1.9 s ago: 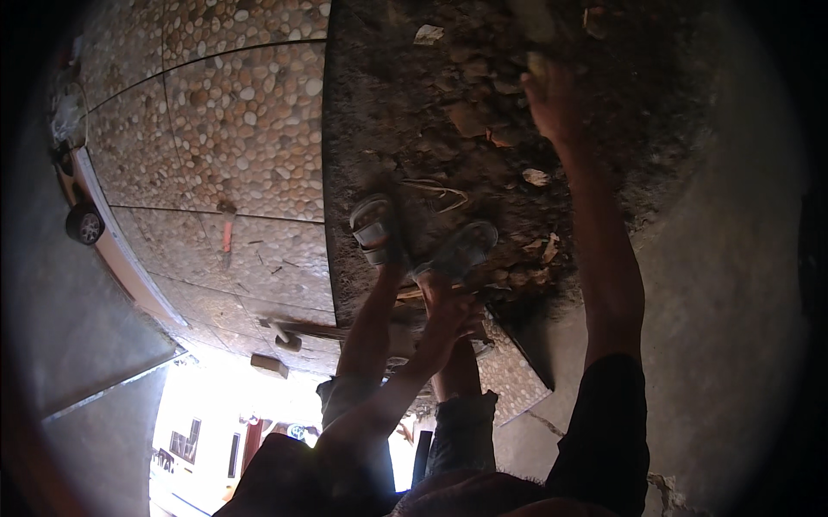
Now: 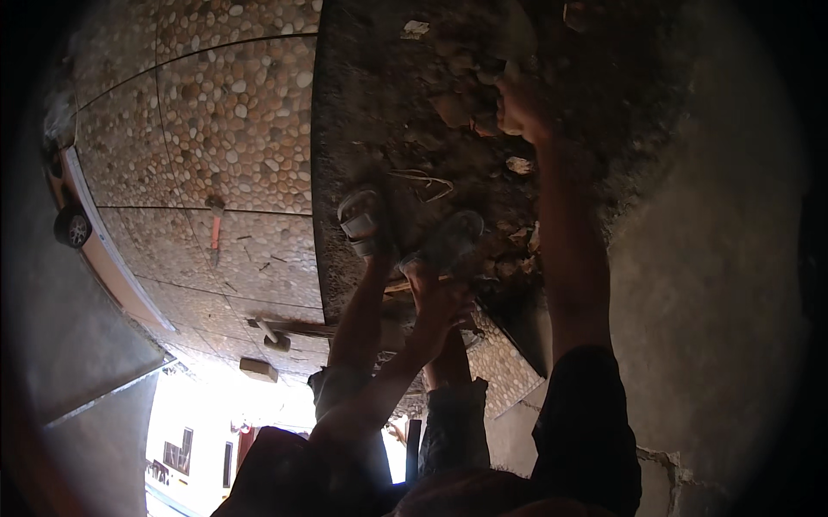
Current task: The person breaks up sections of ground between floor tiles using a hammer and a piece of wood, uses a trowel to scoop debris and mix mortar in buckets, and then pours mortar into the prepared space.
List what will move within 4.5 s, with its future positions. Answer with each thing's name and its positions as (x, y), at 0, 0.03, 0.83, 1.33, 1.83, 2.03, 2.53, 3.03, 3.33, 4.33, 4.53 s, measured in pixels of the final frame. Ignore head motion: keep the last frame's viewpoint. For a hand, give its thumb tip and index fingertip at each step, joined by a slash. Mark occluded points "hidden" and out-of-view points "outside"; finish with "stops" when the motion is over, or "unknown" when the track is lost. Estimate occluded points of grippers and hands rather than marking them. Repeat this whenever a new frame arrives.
wooden-handled trowel: (520, 45) (501, 53) (527, 41) (515, 1) (538, 62) (519, 108) (553, 106) (567, 67) (582, 115) (541, 134) (548, 134)
right hand: (509, 89)/(515, 90) (511, 90)/(516, 95) (519, 77)/(533, 70) (497, 31)/(511, 33) (514, 117)/(531, 111) (520, 157)/(534, 147) (550, 152)/(570, 142) (550, 100)/(560, 91) (558, 154)/(576, 142) (515, 175)/(537, 166) (526, 171)/(548, 167)

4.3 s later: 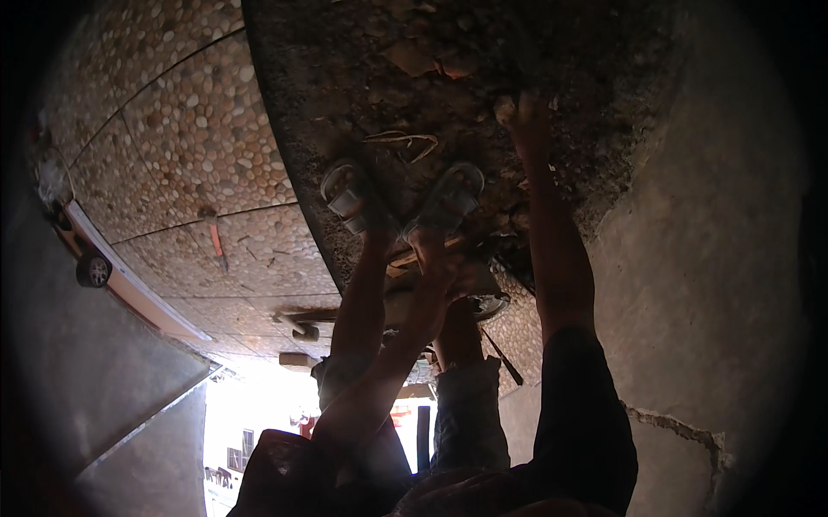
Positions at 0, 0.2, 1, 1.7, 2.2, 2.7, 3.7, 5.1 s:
wooden-handled trowel: (528, 65) (536, 64) (395, 9) (406, 21) (424, 124) (301, 237) (374, 326) (264, 316)
wooden-handled hatchet hammer: hidden hidden hidden hidden hidden hidden (386, 290) (98, 116)
pale tan stone: (506, 110) (510, 98) (359, 8) stops
left hand: (450, 268)/(459, 260) (453, 271)/(461, 262) (449, 259)/(461, 248) (454, 259)/(461, 248) (430, 257)/(443, 249) (334, 274)/(357, 265) (395, 319)/(408, 316) (286, 303)/(289, 299)
right hand: (509, 115)/(532, 101) (521, 109)/(546, 100) (404, 70)/(431, 36) (403, 78)/(422, 53) (429, 200)/(433, 168) (435, 302)/(438, 282) (378, 214)/(378, 205) (109, 172)/(91, 152)

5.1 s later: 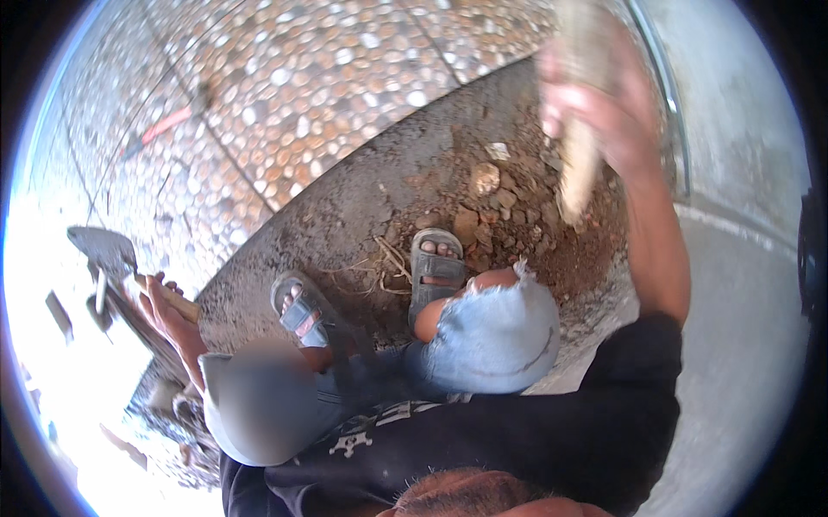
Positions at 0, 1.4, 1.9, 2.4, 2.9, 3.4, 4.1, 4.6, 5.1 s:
wooden-handled trowel: (123, 265) (184, 295) stops
wooden-handled hatchet hammer: (585, 97) (530, 221) (571, 243) (596, 254) (586, 268) (583, 234) (589, 230) (589, 217) (610, 216)
cigarette: hidden hidden (137, 220) (153, 192) (169, 186) (166, 189) (174, 167) (172, 184) (161, 189)
left hand: (153, 283)/(154, 280) (163, 270)/(150, 272) (148, 207)/(127, 204) (160, 187)/(142, 179) (175, 180)/(163, 169) (170, 186)/(159, 174) (182, 166)/(170, 151) (174, 185)/(162, 172) (165, 191)/(153, 176)
right hand: (556, 101)/(525, 36) (527, 232)/(523, 240) (576, 251)/(567, 254) (590, 257)/(580, 258) (592, 264)/(577, 258) (593, 236)/(576, 231) (595, 232)/(579, 229) (601, 217)/(583, 216) (613, 213)/(597, 208)

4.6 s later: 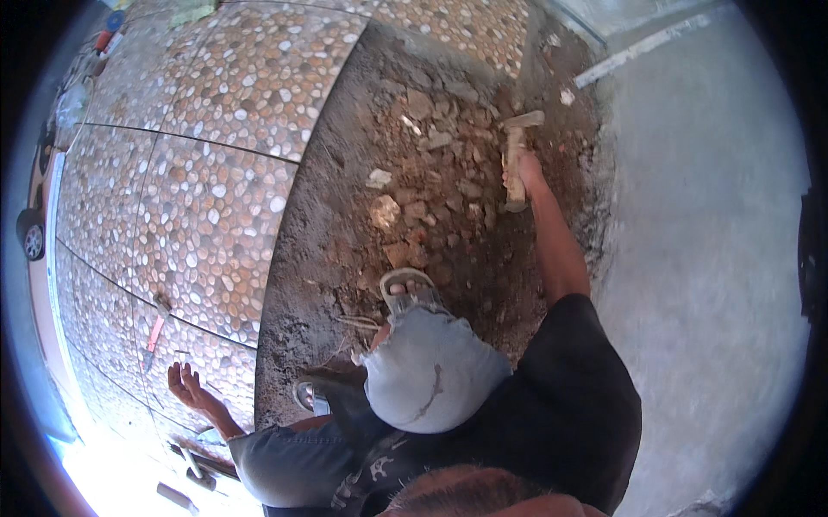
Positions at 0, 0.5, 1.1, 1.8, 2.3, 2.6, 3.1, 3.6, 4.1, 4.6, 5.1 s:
wooden-handled hatchet hammer: (516, 151) (535, 133) (505, 127) (570, 138) (521, 145) (495, 112) (472, 136) (466, 125) (456, 170) (454, 169) (427, 206)
cigarette: (181, 371) (175, 379) (191, 355) (190, 362) (193, 369) (207, 365) hidden hidden hidden hidden hidden
left hand: (181, 372)/(171, 367) (177, 380)/(165, 374) (191, 357)/(179, 349) (190, 362)/(179, 354) (196, 367)/(186, 358) (209, 363)/(199, 354) (206, 380)/(197, 370) (215, 375)/(207, 366) (218, 376)/(210, 366) (213, 372)/(205, 361) (233, 367)/(227, 356)
right hand: (525, 142)/(511, 155) (533, 129)/(517, 137) (505, 124)/(500, 136) (563, 135)/(554, 142) (529, 144)/(524, 151) (499, 113)/(497, 120) (480, 137)/(482, 143) (471, 130)/(478, 133) (467, 167)/(474, 168) (464, 169)/(470, 176) (448, 216)/(459, 218)

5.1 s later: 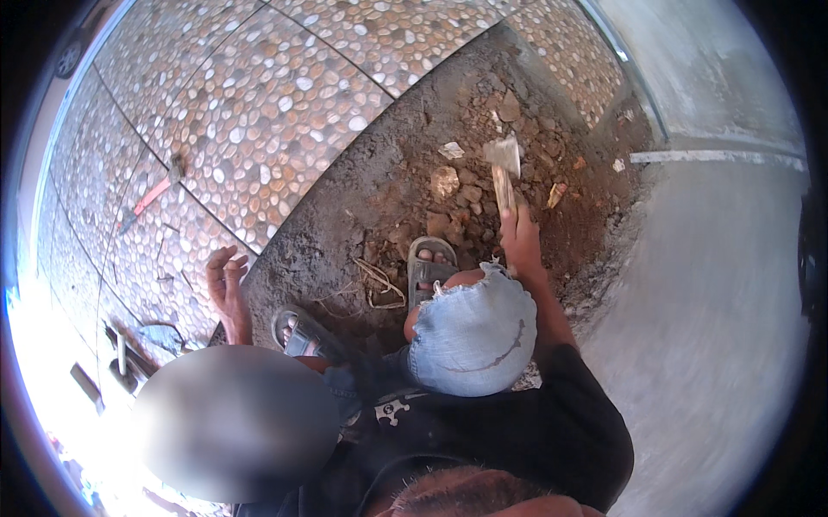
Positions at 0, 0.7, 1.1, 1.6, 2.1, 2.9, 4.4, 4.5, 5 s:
wooden-handled hatchet hammer: (505, 189) (490, 203) (513, 206) (392, 216) (369, 260) (346, 278) stops
white mortar bucket with wire handle: hidden hidden hidden (242, 451) (242, 451) (242, 451) (245, 456) (239, 470) (257, 422)
left hand: (231, 262)/(227, 249) (245, 248)/(246, 236) (274, 263)/(274, 254) (315, 288)/(316, 280) (286, 341)/(285, 332) (396, 498)/(400, 495) (277, 513)/(280, 502) (273, 513)/(279, 502) (225, 488)/(255, 467)
right hand: (502, 209)/(506, 216) (487, 232)/(495, 232) (507, 226)/(512, 228) (414, 235)/(411, 211) (377, 264)/(351, 267) (337, 187)/(321, 190) (245, 501)/(247, 491) outside/(249, 512) outside

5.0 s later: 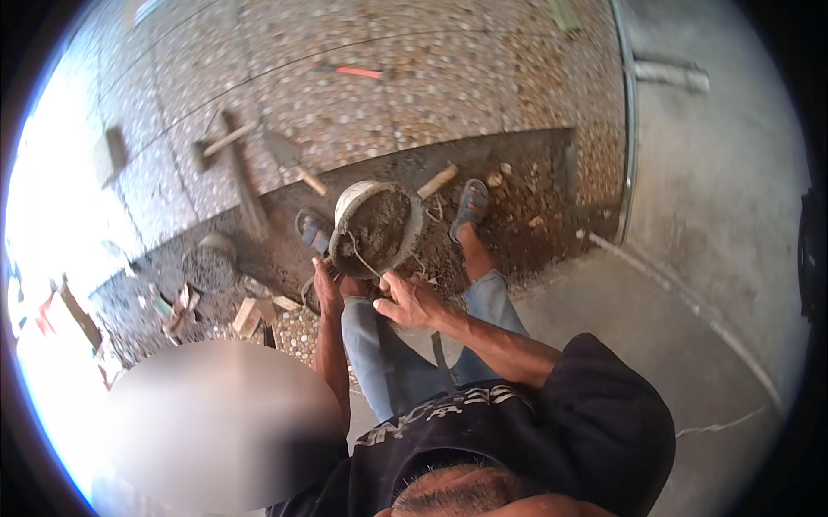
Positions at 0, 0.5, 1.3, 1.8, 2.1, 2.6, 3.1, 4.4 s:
white mortar bucket with wire handle: (375, 229) (508, 211) (508, 196) (512, 199) (517, 190) (546, 198) (591, 190) (457, 178)
cigarette: hidden hidden hidden hidden hidden hidden (591, 189) (454, 196)
left hand: (316, 261)/(341, 257) (490, 210)/(491, 220) (488, 191)/(483, 196) (496, 180)/(494, 186) (521, 178)/(508, 181) (569, 183)/(553, 178) (603, 201)/(615, 180) (449, 199)/(467, 198)
right hand: (383, 303)/(391, 287) (537, 234)/(538, 230) (535, 206)/(541, 205) (560, 203)/(556, 205) (553, 193)/(552, 196) (574, 208)/(569, 208) (582, 206)/(580, 207) (475, 220)/(471, 206)

